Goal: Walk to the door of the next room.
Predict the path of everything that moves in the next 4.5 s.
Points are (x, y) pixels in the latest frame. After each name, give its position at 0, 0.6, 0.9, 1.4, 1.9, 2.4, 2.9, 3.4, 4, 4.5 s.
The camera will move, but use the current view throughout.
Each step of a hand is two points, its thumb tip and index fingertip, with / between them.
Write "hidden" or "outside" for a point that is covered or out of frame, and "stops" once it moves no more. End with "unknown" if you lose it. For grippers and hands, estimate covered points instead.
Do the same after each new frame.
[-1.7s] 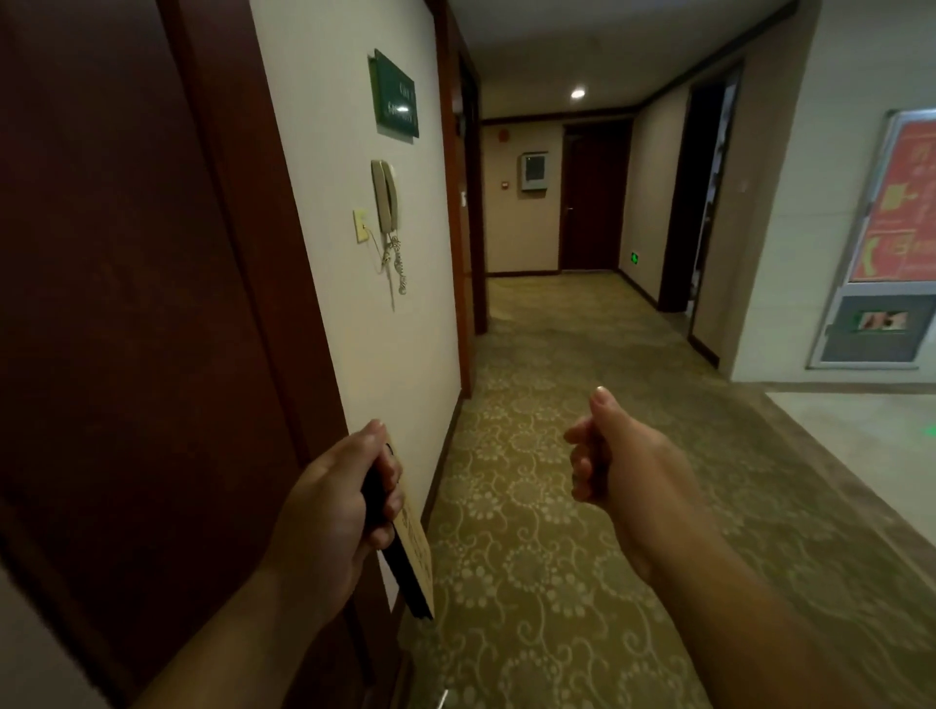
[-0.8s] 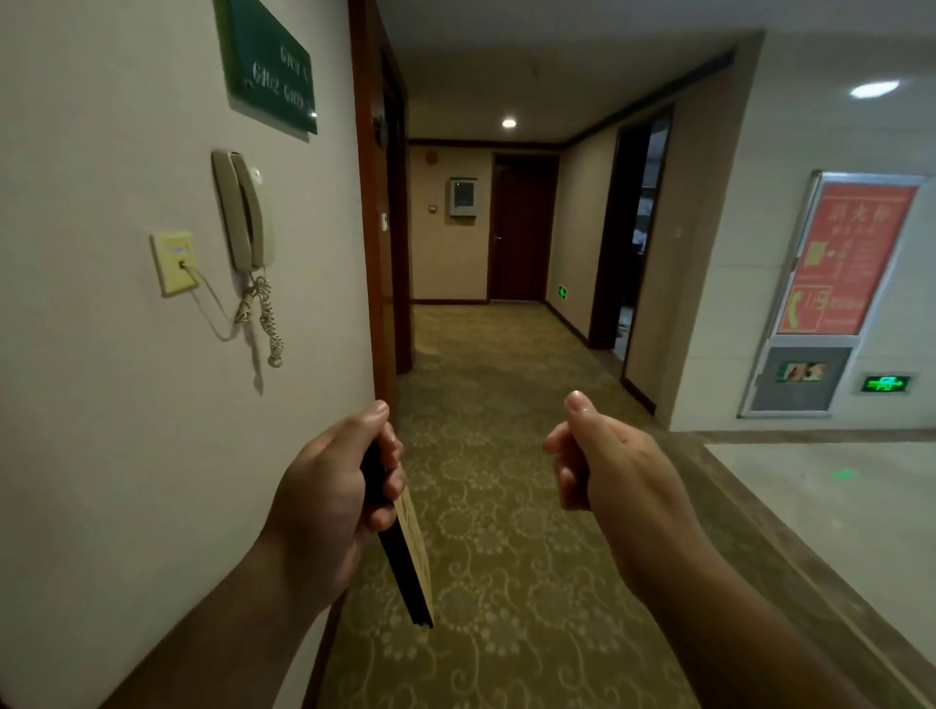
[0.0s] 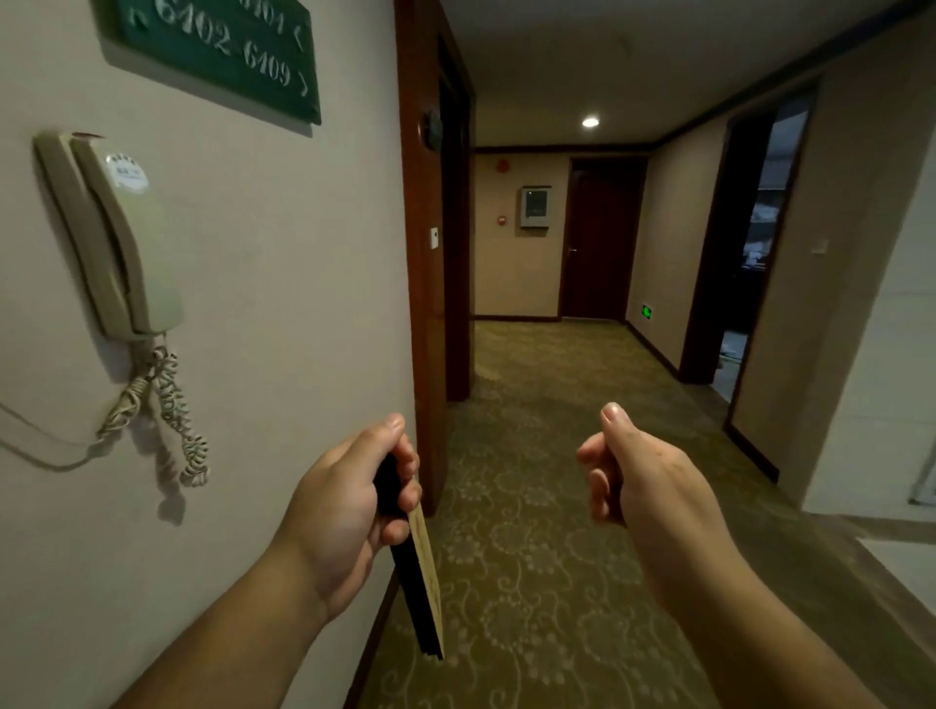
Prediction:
stack of wooden door tags: (415, 563) (442, 357) (459, 329) (496, 294) (525, 283) (533, 275) (529, 278) (523, 280) (511, 265) (490, 261)
wooden do-not-disturb tag: hidden hidden hidden hidden (528, 284) (535, 275) hidden hidden (512, 266) (491, 261)
left hand: (399, 418)/(410, 461) (442, 289)/(452, 309) (464, 276)/(471, 290) (493, 252)/(499, 262) (521, 254)/(524, 264) (529, 253)/(532, 260) (531, 258)/(531, 265) (527, 266)/(526, 272) (514, 252)/(515, 258) (487, 251)/(490, 257)
right hand: (614, 406)/(574, 457) (543, 281)/(527, 303) (534, 268)/(524, 288) (568, 247)/(557, 263) (574, 252)/(565, 268) (574, 251)/(568, 265) (557, 260)/(557, 264) (549, 259)/(548, 262) (533, 249)/(531, 255) (507, 249)/(504, 255)

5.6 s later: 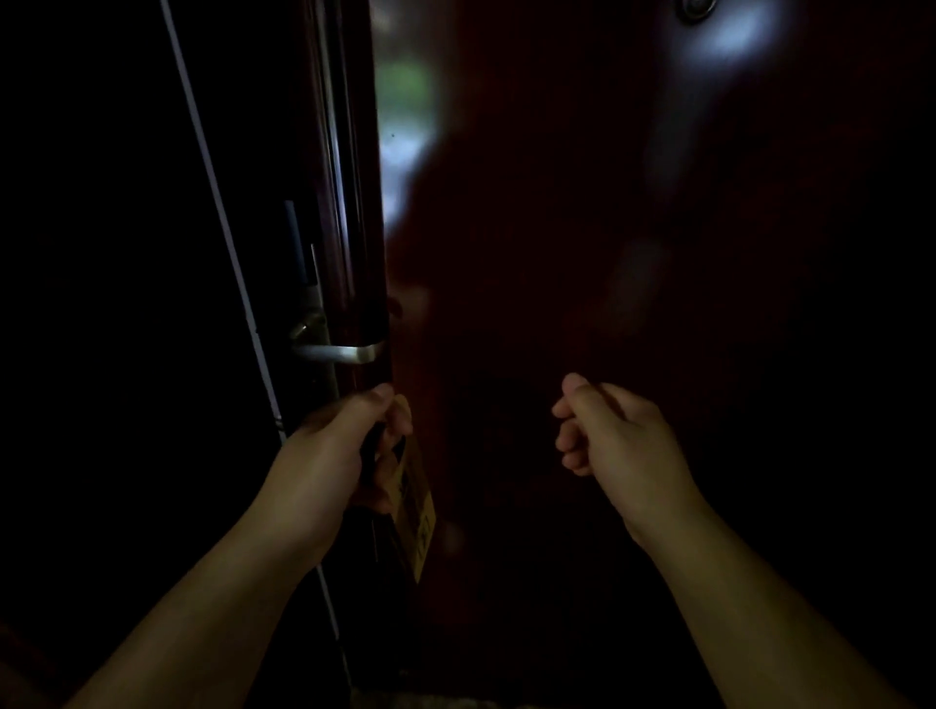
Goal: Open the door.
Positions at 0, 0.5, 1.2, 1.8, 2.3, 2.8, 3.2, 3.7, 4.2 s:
dark red wooden door with lever handle: (570, 307) (570, 307) (570, 307) (477, 288) (476, 280) (488, 267) (508, 238) (531, 220) (557, 200)
stack of wooden door tags: (404, 497) (341, 510) (359, 474) hidden hidden hidden (418, 334) (443, 293) (468, 254)
left hand: (386, 384)/(409, 434) (297, 421)/(336, 468) (332, 423)/(357, 434) (326, 347)/(374, 392) (341, 319)/(378, 366) (364, 285)/(390, 320) (405, 260)/(412, 285) (449, 243)/(448, 257) (488, 218)/(486, 230)
right hand: (571, 374)/(551, 408) (423, 344)/(433, 359) (396, 358)/(389, 325) (397, 363)/(396, 336) (401, 342)/(402, 321) (415, 305)/(414, 295) (440, 281)/(434, 265) (471, 252)/(476, 247) (506, 226)/(516, 225)

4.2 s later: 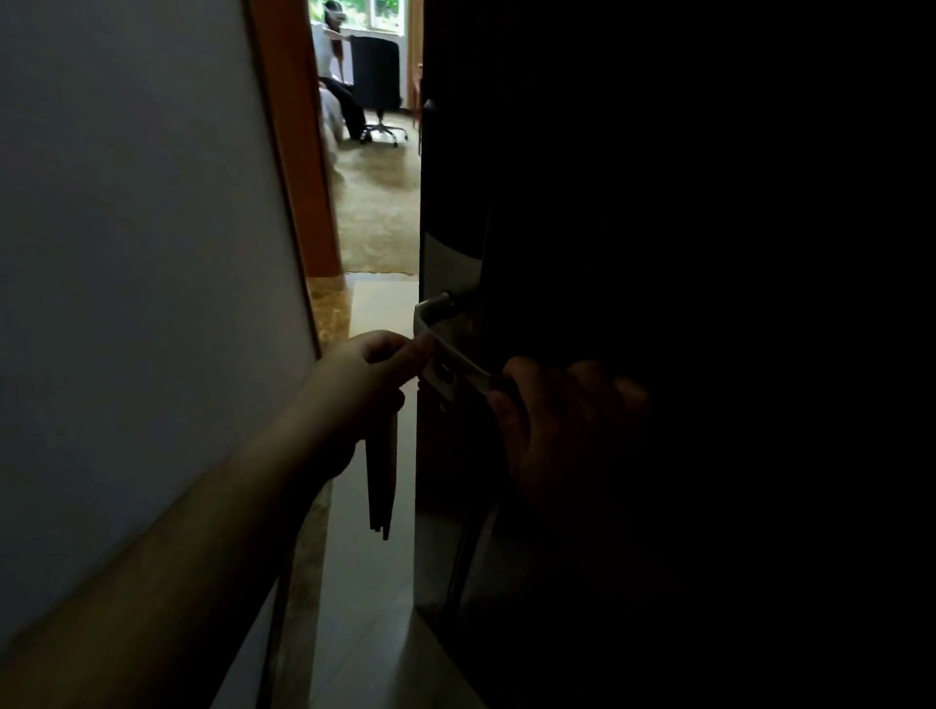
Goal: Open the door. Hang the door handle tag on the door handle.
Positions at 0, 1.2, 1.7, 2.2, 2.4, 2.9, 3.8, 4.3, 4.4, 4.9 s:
dark red wooden door with lever handle: (673, 322) (721, 248) (730, 260) (760, 265) (748, 271) (746, 281) stops
stack of wooden door tags: (382, 456) (548, 295) (560, 290) (579, 293) (576, 298) (579, 295) (576, 294) (586, 311) (585, 311) (581, 301)
wooden do-not-disturb tag: hidden hidden hidden hidden hidden hidden (581, 293) (593, 324) (593, 322) (619, 337)
left hand: (435, 335)/(432, 356) (596, 253)/(598, 276) (626, 244)/(626, 266) (643, 239)/(645, 263) (643, 239)/(646, 264) (646, 242)/(650, 265) (643, 242)/(647, 271) (655, 243)/(658, 283) (652, 239)/(657, 280) (646, 243)/(653, 283)
right hand: (498, 387)/(522, 358) (620, 280)/(630, 295) (646, 272)/(653, 287) (663, 270)/(671, 284) (665, 271)/(671, 285) (666, 269)/(676, 282) (664, 278)/(703, 283) (587, 322)/(626, 322) (587, 318)/(626, 320) (595, 329)/(651, 317)

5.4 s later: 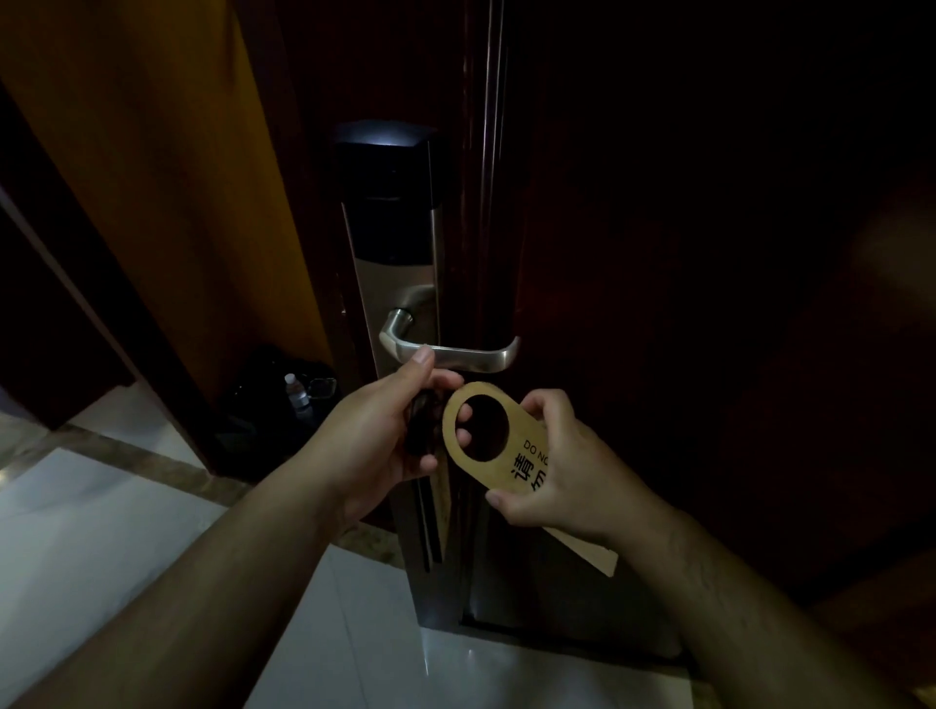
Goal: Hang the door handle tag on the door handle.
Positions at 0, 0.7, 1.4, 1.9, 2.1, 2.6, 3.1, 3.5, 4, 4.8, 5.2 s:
dark red wooden door with lever handle: (643, 329) (643, 329) (643, 329) (643, 329) (643, 329) (643, 329) (643, 329) (643, 329) (643, 329) (621, 317) (602, 303)
stack of wooden door tags: (431, 490) (408, 490) (394, 493) (384, 486) (392, 472) (366, 488) (339, 478) (348, 478) (372, 487) (394, 476) (394, 480)
wooden do-not-disturb tag: (526, 475) (540, 435) (472, 449) (431, 442) (431, 442) (403, 445) (395, 418) (409, 405) stops
left hand: (431, 348)/(470, 382) (423, 349)/(450, 395) (415, 349)/(450, 386) (415, 352)/(440, 394) (409, 353)/(450, 388) (373, 393)/(405, 410) (352, 364)/(361, 369) (363, 355)/(354, 351) (367, 327)/(403, 374) (389, 345)/(436, 402) (391, 347)/(442, 406)
right hand: (485, 500)/(515, 403) (514, 452)/(537, 366) (464, 464)/(483, 373) (466, 380)/(460, 373) (470, 382)/(459, 377) (471, 380)/(455, 377) (470, 378)/(456, 379) (471, 374)/(453, 374) (468, 375)/(449, 373) (464, 381)/(469, 383) (485, 389)/(489, 369)

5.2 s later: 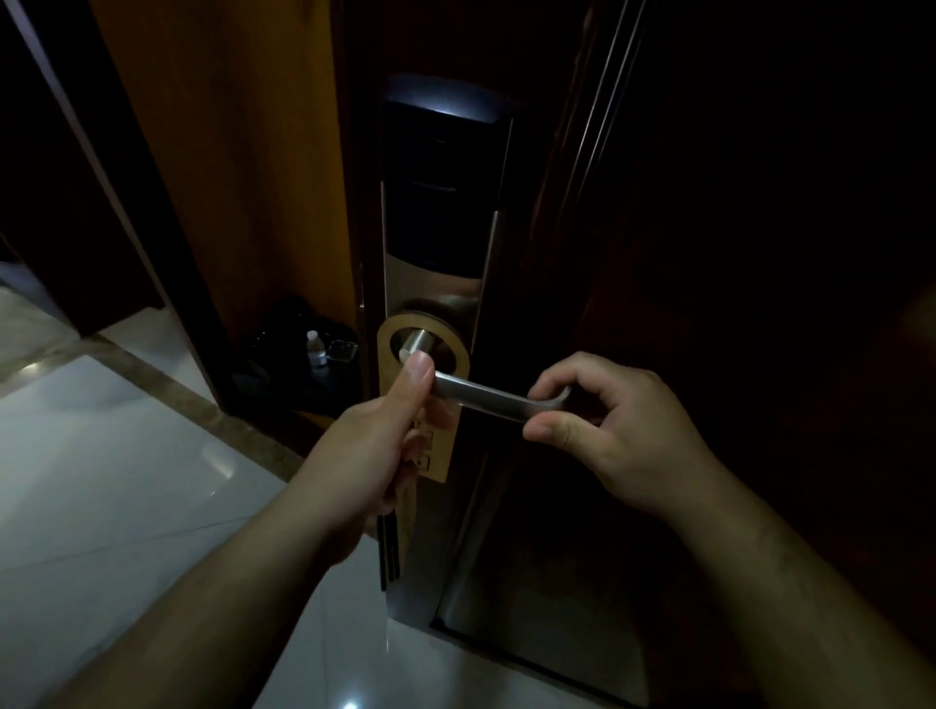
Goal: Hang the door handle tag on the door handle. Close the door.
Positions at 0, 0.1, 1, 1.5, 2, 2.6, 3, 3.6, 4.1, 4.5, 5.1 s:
dark red wooden door with lever handle: (687, 351) (688, 340) (617, 359) (576, 423) (543, 535) outside outside outside hidden outside outside
stack of wooden door tags: (395, 504) (394, 514) outside outside hidden hidden hidden hidden hidden hidden hidden
left hand: (422, 350)/(466, 425) (422, 355)/(467, 442) (457, 528)/(482, 550) outside unknown
right hand: (522, 423)/(529, 398) (536, 417)/(531, 404) (594, 563)/(548, 563) outside unknown

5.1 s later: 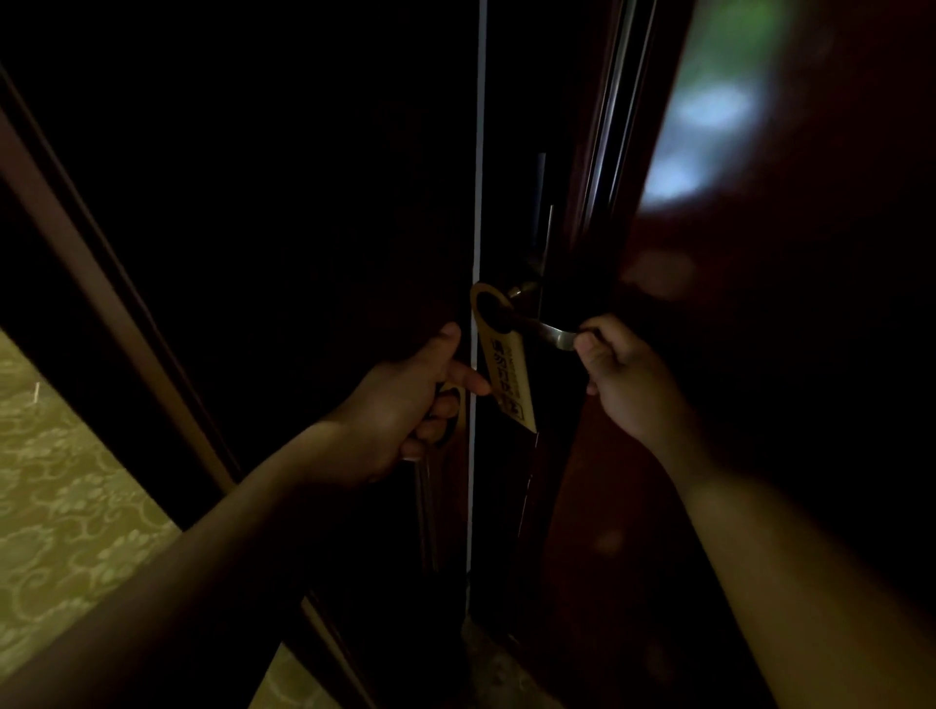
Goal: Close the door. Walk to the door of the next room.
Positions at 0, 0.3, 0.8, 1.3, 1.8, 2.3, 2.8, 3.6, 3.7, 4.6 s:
dark red wooden door with lever handle: (709, 344) (727, 340) (840, 358) (840, 358) (840, 358) hidden hidden hidden hidden hidden
stack of wooden door tags: (442, 482) (426, 495) (496, 612) hidden hidden hidden hidden hidden hidden hidden
left hand: (454, 323)/(486, 391) (444, 334)/(476, 400) (526, 436)/(551, 510) unknown
right hand: (582, 330)/(570, 342) (579, 333)/(565, 334) (724, 535)/(701, 511) unknown

